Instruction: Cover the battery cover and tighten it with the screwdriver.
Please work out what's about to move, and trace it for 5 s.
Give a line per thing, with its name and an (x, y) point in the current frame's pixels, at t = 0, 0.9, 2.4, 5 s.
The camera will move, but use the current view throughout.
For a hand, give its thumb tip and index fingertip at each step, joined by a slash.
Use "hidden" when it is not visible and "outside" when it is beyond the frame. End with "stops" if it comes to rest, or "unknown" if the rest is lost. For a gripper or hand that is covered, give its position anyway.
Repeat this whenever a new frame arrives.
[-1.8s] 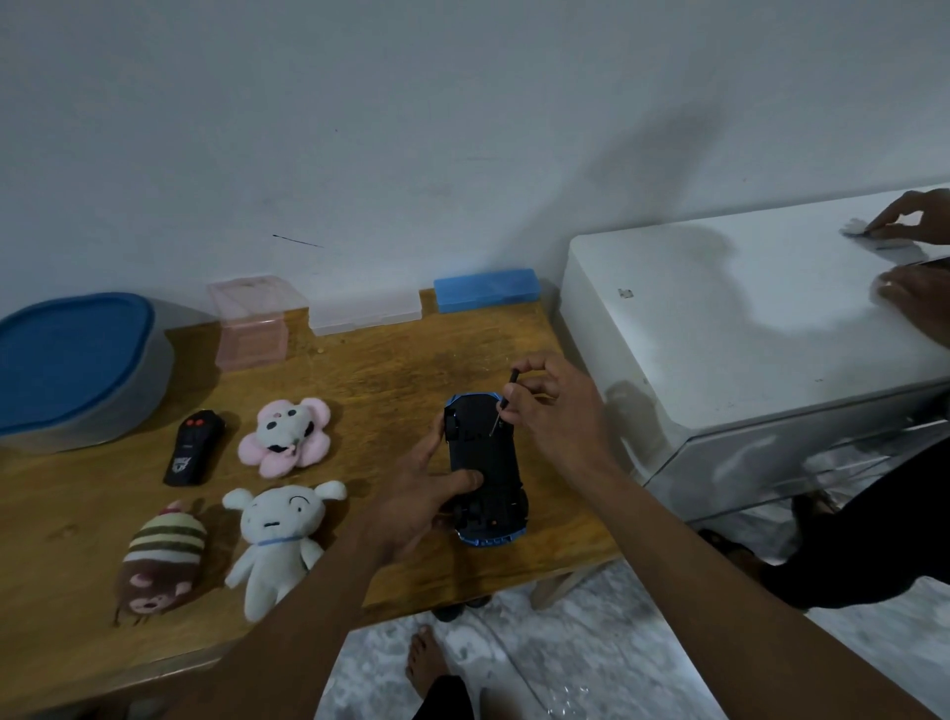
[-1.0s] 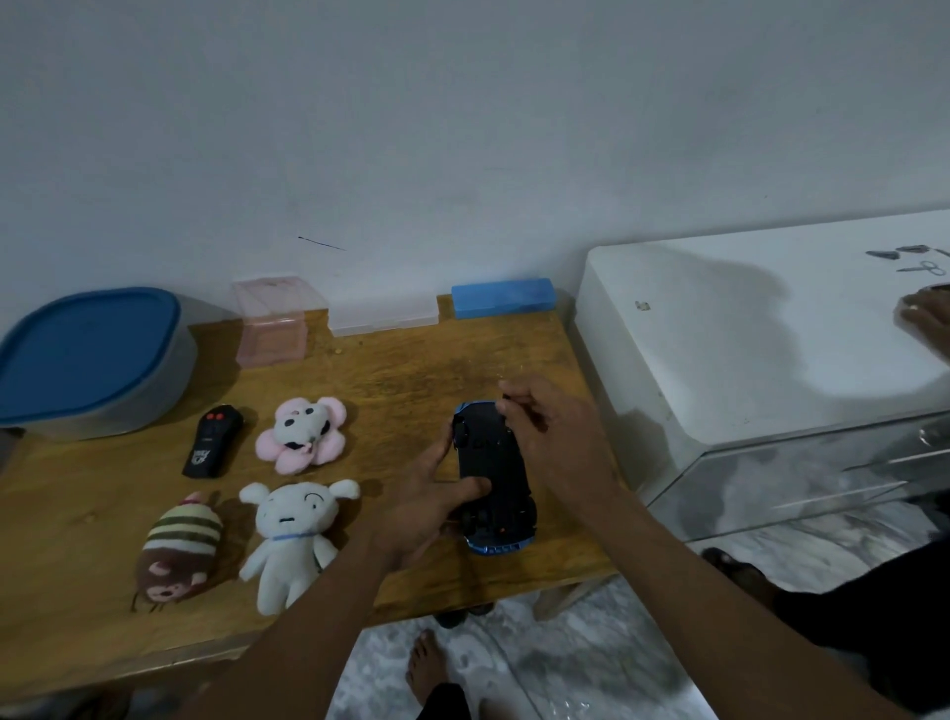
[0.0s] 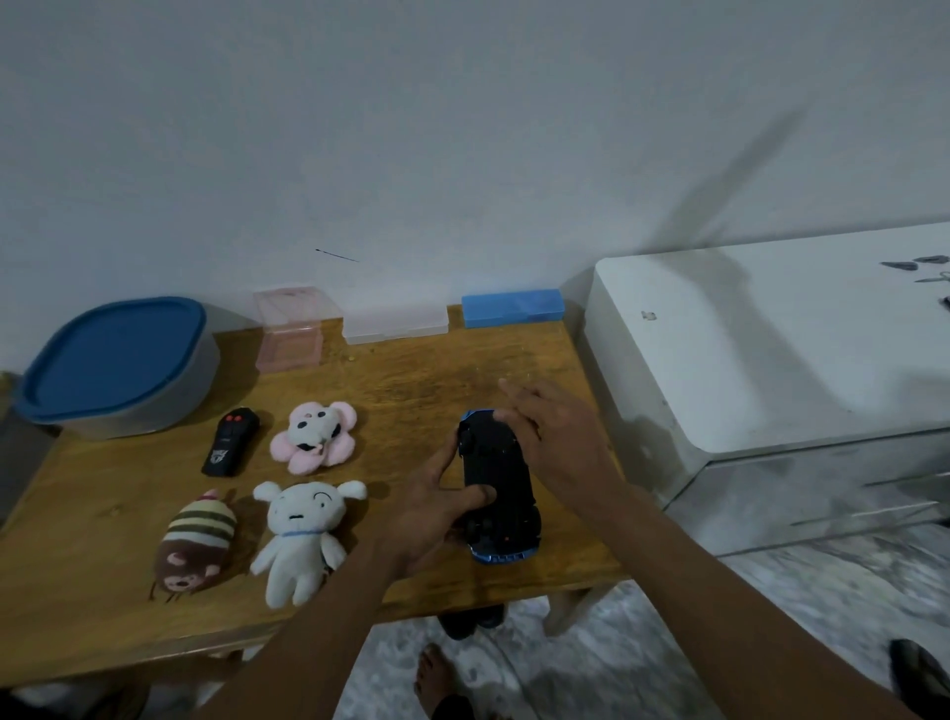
blue toy car: (499, 485) (495, 480) (492, 482) (470, 472)
small black screwdriver: hidden hidden (505, 411) (555, 418)
left hand: (495, 491)/(467, 423) (490, 486)/(461, 420) (489, 487)/(463, 417) (493, 454)/(424, 443)
right hand: (501, 406)/(502, 375) (489, 408)/(488, 359) (500, 408)/(491, 379) (544, 402)/(556, 369)

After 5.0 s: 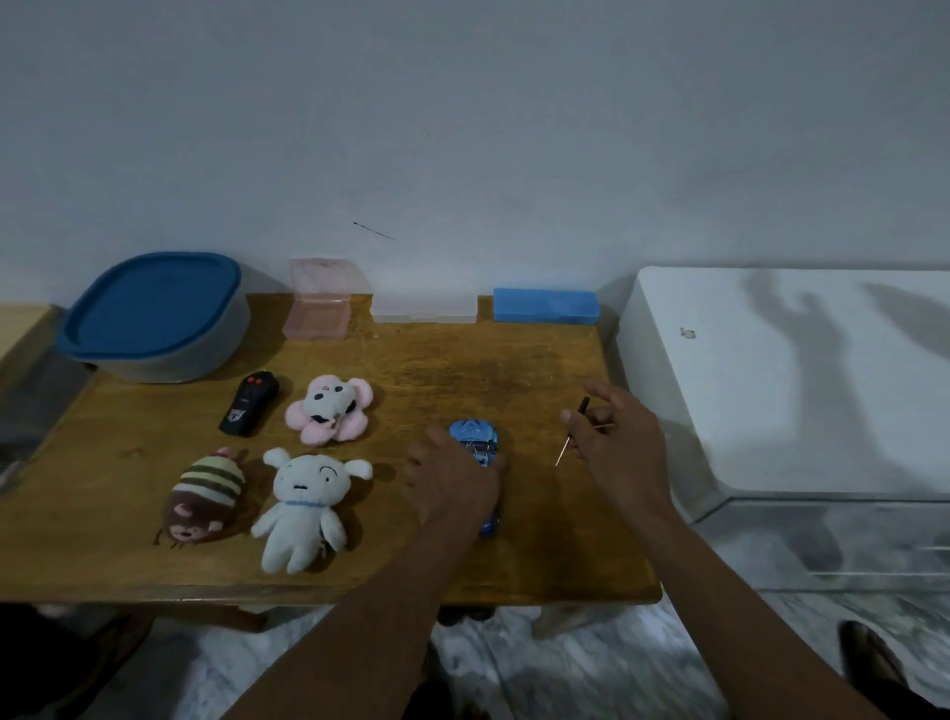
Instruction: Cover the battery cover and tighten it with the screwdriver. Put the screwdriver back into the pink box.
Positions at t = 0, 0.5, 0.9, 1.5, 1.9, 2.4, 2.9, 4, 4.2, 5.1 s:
small black screwdriver: (573, 429) (465, 367) (356, 314) (312, 305) (315, 318) (302, 315) (319, 319) stops
left hand: (503, 455)/(435, 433) (370, 385)/(363, 341) (286, 325)/(281, 292) (280, 325)/(287, 314) (290, 338)/(295, 326) (285, 361)/(284, 317) (268, 328)/(269, 315) (273, 254)/(286, 279) (269, 291)/(283, 293) (291, 310)/(306, 308)
right hand: (565, 410)/(582, 377) (453, 368)/(450, 363) (353, 308)/(356, 317) (307, 298)/(309, 299) (303, 315)/(300, 312) (297, 309)/(287, 306) (318, 298)/(327, 292) (325, 280)/(330, 274) (326, 301)/(332, 290) (347, 317)/(347, 318)

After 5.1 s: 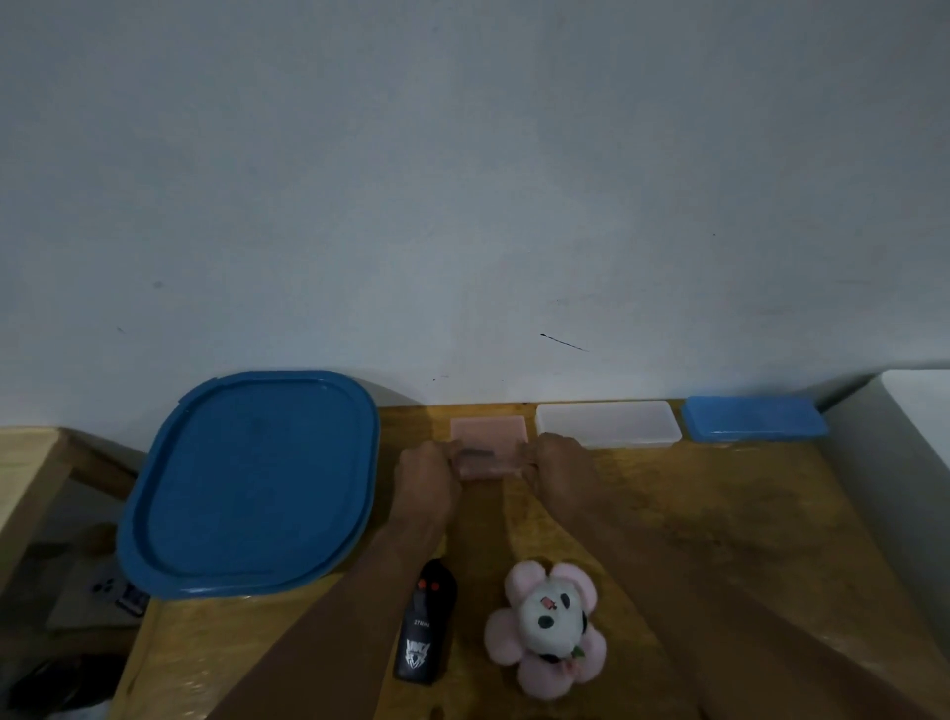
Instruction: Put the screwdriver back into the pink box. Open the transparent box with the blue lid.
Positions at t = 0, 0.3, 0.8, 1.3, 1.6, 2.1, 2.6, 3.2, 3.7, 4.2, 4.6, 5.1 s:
blue container lid: (252, 484) (252, 484) (252, 484) (252, 484) (252, 484) (252, 484) (262, 481) (279, 479) (277, 474) (247, 534) outside outside
left hand: (449, 457)/(462, 447) (458, 457)/(463, 451) (487, 526)/(482, 483) (490, 703)/(473, 634) outside/(340, 687) (119, 579)/(103, 530) (197, 498)/(155, 462) (209, 496)/(159, 448) (194, 493)/(148, 422) (105, 601)/(82, 471) outside/(18, 705) outside
right hand: (523, 460)/(515, 455) (524, 463)/(513, 444) (559, 507)/(562, 478) (557, 676)/(555, 612) outside/(458, 658) (285, 536)/(320, 507) (298, 478)/(346, 465) (305, 481)/(341, 457) (299, 475)/(361, 423) (306, 540)/(324, 470) outside/(310, 657) outside

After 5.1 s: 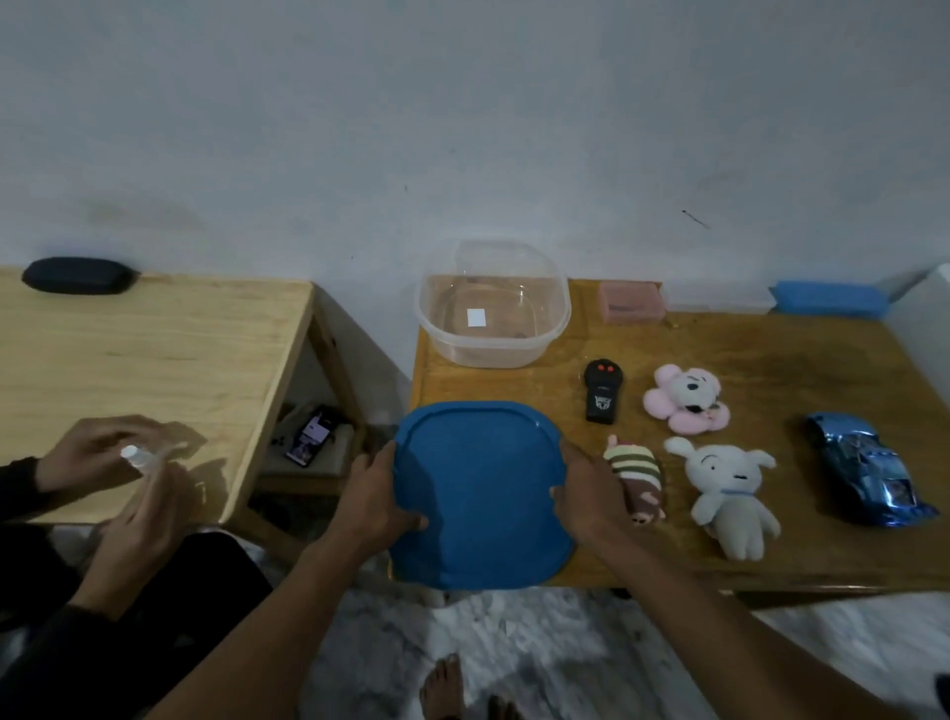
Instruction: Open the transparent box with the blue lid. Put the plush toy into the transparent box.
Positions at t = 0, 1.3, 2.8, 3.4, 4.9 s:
blue container lid: (481, 494) (488, 469) stops
black remote control: (601, 390) (601, 390) (566, 269) (463, 256) hidden
pink flower plush: (686, 398) (686, 398) (637, 294) (520, 272) (513, 298)
left hand: (431, 520)/(398, 439) (617, 404)/(617, 358) (578, 295)/(573, 240) (471, 282)/(472, 234) (488, 255)/(487, 229)
right hand: (554, 485)/(559, 439) (686, 402)/(692, 369) (641, 301)/(630, 268) (519, 273)/(518, 240) (529, 258)/(536, 231)

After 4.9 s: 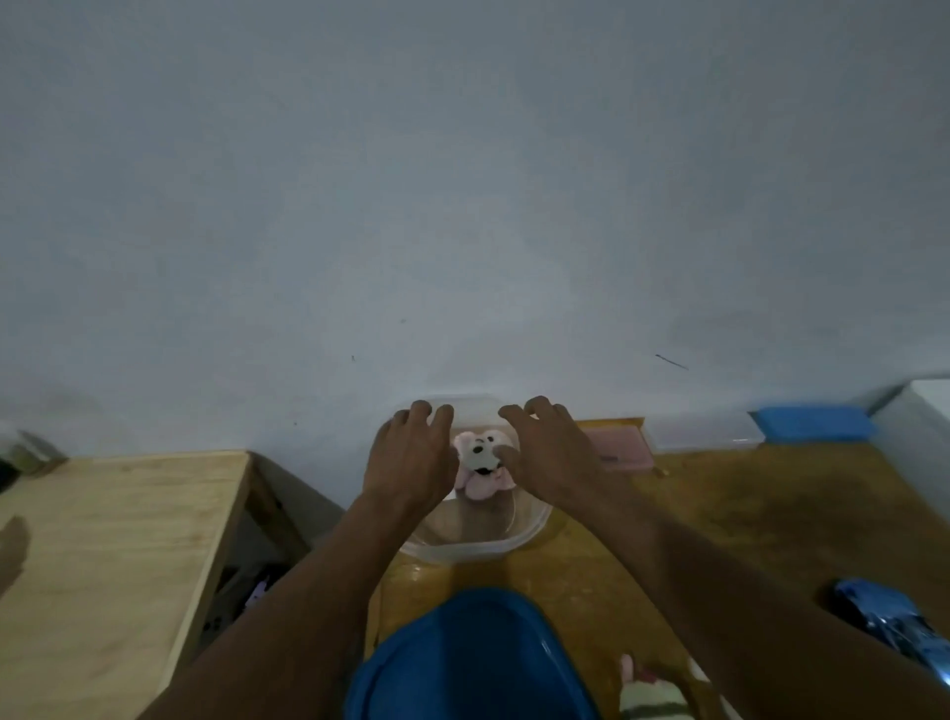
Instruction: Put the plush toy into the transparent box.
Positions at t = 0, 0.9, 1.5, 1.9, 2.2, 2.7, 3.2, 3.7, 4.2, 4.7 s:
white dog plush: outside outside outside (758, 693) (711, 581) (533, 467) (489, 484) (482, 502) (477, 496) (493, 516)
brown striped plush: (653, 701) (653, 701) (652, 711) (658, 675) (599, 567) (447, 449) (440, 469) (439, 502) (434, 507) (421, 502)
left hand: (448, 441)/(446, 407) outside/(708, 643) outside/(681, 676) outside/(688, 647) (658, 629)/(626, 535) (476, 475)/(450, 408) (460, 492)/(437, 435) (455, 513)/(431, 450) (447, 499)/(429, 453) (443, 592)/(435, 548)
right hand: (497, 443)/(502, 405) (779, 711)/(763, 633) outside/(763, 657) outside/(766, 637) (718, 608)/(720, 520) (516, 469)/(533, 407) (474, 478)/(487, 425) (481, 499)/(481, 457) (480, 492)/(487, 443) (514, 594)/(521, 553)

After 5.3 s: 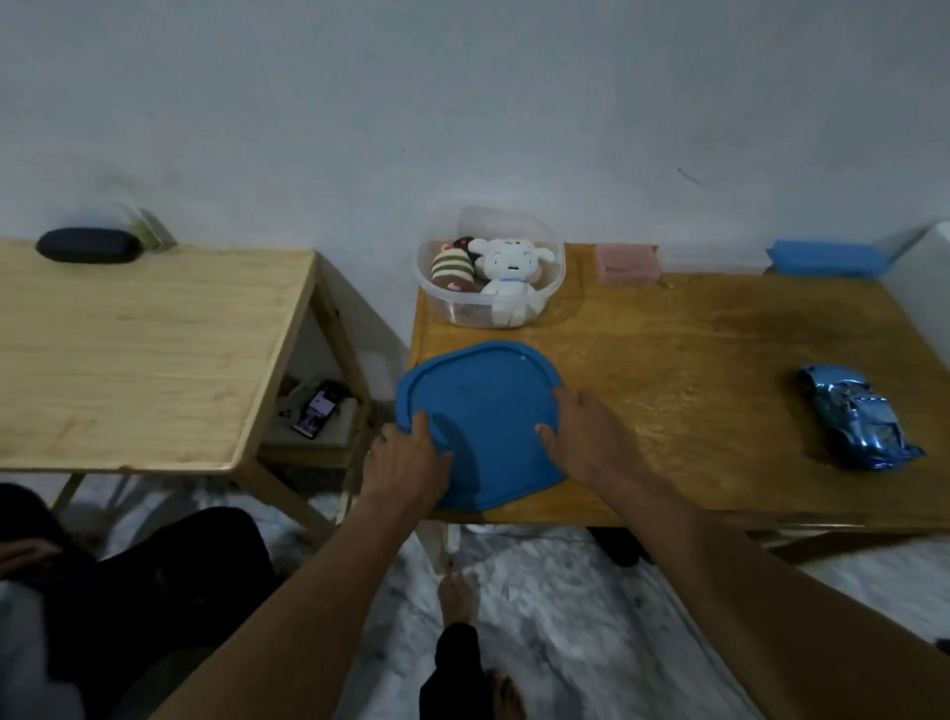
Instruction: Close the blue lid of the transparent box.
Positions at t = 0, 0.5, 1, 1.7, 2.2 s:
blue container lid: (482, 425) (486, 418) (496, 316) (490, 264) (492, 266)
left hand: (447, 450)/(419, 408) (409, 444)/(406, 386) (401, 322)/(415, 276) (415, 243)/(425, 236) (417, 241)/(428, 240)
right hand: (536, 422)/(552, 395) (561, 416)/(574, 402) (591, 321)/(578, 313) (562, 254)/(553, 254) (557, 252)/(556, 252)

